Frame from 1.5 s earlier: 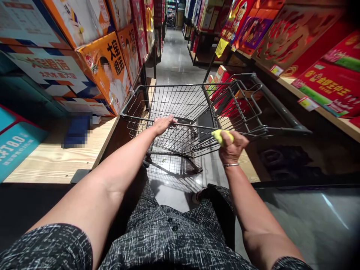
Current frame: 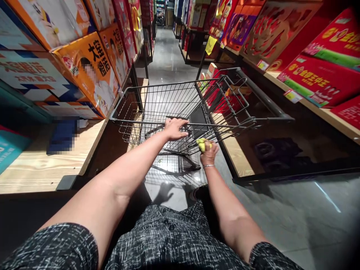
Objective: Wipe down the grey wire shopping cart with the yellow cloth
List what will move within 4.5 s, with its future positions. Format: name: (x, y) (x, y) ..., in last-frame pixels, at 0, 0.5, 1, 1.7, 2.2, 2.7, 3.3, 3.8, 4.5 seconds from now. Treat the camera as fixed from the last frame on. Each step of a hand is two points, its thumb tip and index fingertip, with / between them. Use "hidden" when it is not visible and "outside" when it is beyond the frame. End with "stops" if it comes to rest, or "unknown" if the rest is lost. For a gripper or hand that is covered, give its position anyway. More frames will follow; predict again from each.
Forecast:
grey wire shopping cart: (183, 118) (178, 117) (178, 117) (177, 119) (177, 119) (178, 119) (178, 120) (174, 119) (172, 114)
yellow cloth: (202, 144) (232, 122) (227, 123) (227, 138) (244, 119) (262, 122) (226, 140) (252, 120) (184, 121)
left hand: (188, 134)/(190, 124) (184, 132)/(187, 125) (183, 132)/(187, 125) (183, 132)/(187, 125) (182, 131)/(186, 125) (185, 136)/(190, 127) (183, 129)/(187, 120) (180, 122)/(182, 131) (172, 121)/(174, 126)
right hand: (205, 151)/(202, 142) (227, 128)/(228, 117) (229, 126)/(224, 122) (224, 146)/(224, 136) (244, 124)/(241, 114) (262, 129)/(260, 117) (229, 147)/(223, 129) (246, 125)/(250, 106) (197, 124)/(179, 117)

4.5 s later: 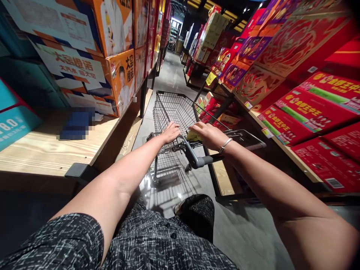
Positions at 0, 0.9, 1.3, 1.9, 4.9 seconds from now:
yellow cloth: (193, 134) (228, 129) (220, 133) (202, 142) (218, 155)
left hand: (180, 132)/(180, 136) (177, 134)/(178, 138) (176, 134)/(178, 137) (177, 133)/(178, 136) (176, 150)/(186, 135)
right hand: (203, 138)/(189, 130) (230, 124)/(228, 124) unknown

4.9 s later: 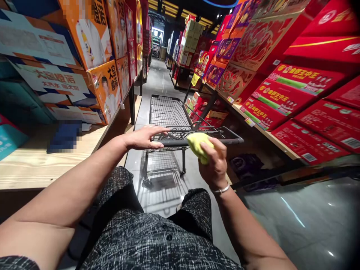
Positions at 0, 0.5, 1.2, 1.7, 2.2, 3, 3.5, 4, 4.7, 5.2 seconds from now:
grey wire shopping cart: (170, 126) (171, 128) (167, 124) (165, 125) (168, 123) (165, 124) (177, 126) (183, 130) (188, 134) (185, 134)
yellow cloth: (200, 146) (223, 137) (193, 140) (197, 128) (192, 151) (187, 135) (174, 129) (163, 125) (182, 129) (183, 135)
left hand: (163, 147)/(172, 133) (146, 131)/(151, 132) (186, 149)/(183, 141) (184, 153)/(181, 141) (186, 159)/(184, 141) (189, 150)/(181, 145) (158, 133)/(164, 127) (147, 124)/(150, 119) (152, 111)/(146, 115) (142, 109)/(143, 107)
right hand: (199, 155)/(199, 146) (230, 146)/(222, 135) (200, 150)/(191, 137) (197, 134)/(196, 124) (193, 157)/(191, 152) (189, 137)/(186, 135) (179, 132)/(174, 129) (167, 128)/(163, 124) (187, 134)/(183, 129) (188, 140)/(184, 135)

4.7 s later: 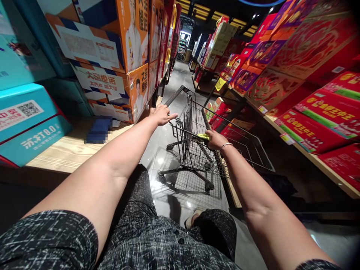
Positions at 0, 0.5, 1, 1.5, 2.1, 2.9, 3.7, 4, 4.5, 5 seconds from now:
grey wire shopping cart: (211, 143) (208, 143) (203, 154) (205, 161) (202, 155) (201, 151) stops
yellow cloth: (204, 137) (205, 143) (195, 141) (199, 137) (194, 123) (182, 146) (190, 131) (192, 141) (200, 124) (207, 123)
left hand: (177, 115)/(170, 118) (167, 111)/(168, 109) (173, 116)/(170, 119) (194, 139)/(194, 137) (180, 121)/(187, 116) (173, 118)/(174, 102) (173, 119)/(174, 102) (173, 119)/(174, 102) (172, 117)/(174, 100) (176, 115)/(176, 98)
right hand: (209, 142)/(205, 137) (210, 149)/(206, 143) (191, 148)/(193, 141) (198, 140)/(199, 134) (190, 127)/(193, 120) (182, 150)/(178, 149) (191, 138)/(187, 133) (195, 144)/(190, 142) (200, 127)/(198, 124) (208, 126)/(206, 121)

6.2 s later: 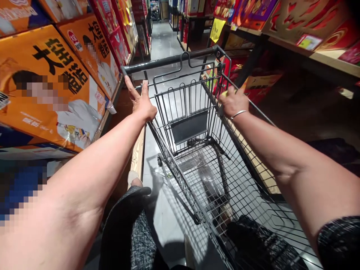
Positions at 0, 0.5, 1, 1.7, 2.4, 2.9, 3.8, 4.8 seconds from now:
yellow cloth: (224, 94) (202, 147) (194, 155) (180, 170) (242, 110) (227, 151) (212, 172) (192, 185)
left hand: (155, 111)/(147, 82) (158, 106)/(149, 82) (155, 102)/(140, 77) (164, 107)/(167, 114) (167, 121)/(171, 112) (173, 118)/(171, 114) (169, 117)/(170, 115) (166, 116)/(169, 115)
right hand: (222, 100)/(220, 102) (200, 154)/(198, 150) unknown

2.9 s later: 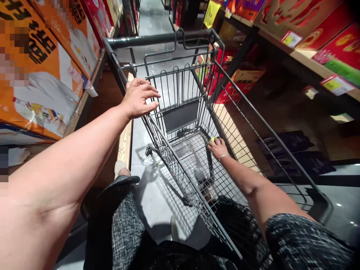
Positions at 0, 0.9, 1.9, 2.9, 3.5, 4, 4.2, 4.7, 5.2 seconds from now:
grey wire shopping cart: (200, 143) (197, 146) (199, 146) (199, 143) (194, 137) (191, 137) (189, 136) stops
yellow cloth: (213, 140) (198, 160) (180, 171) (216, 154) (233, 118) (192, 157) (182, 166) (173, 155) (177, 178)
left hand: (162, 103)/(160, 100) (158, 102)/(160, 100) (155, 101)/(159, 100) (164, 115)/(174, 109) (167, 115)/(167, 107) (167, 119)/(170, 114) (167, 118)/(170, 114) (167, 118)/(172, 110) (170, 119)/(172, 114)
right hand: (211, 148)/(207, 148) (201, 164)/(197, 158) (180, 179)/(174, 167) (218, 161)/(215, 163) (225, 129)/(222, 128) unknown

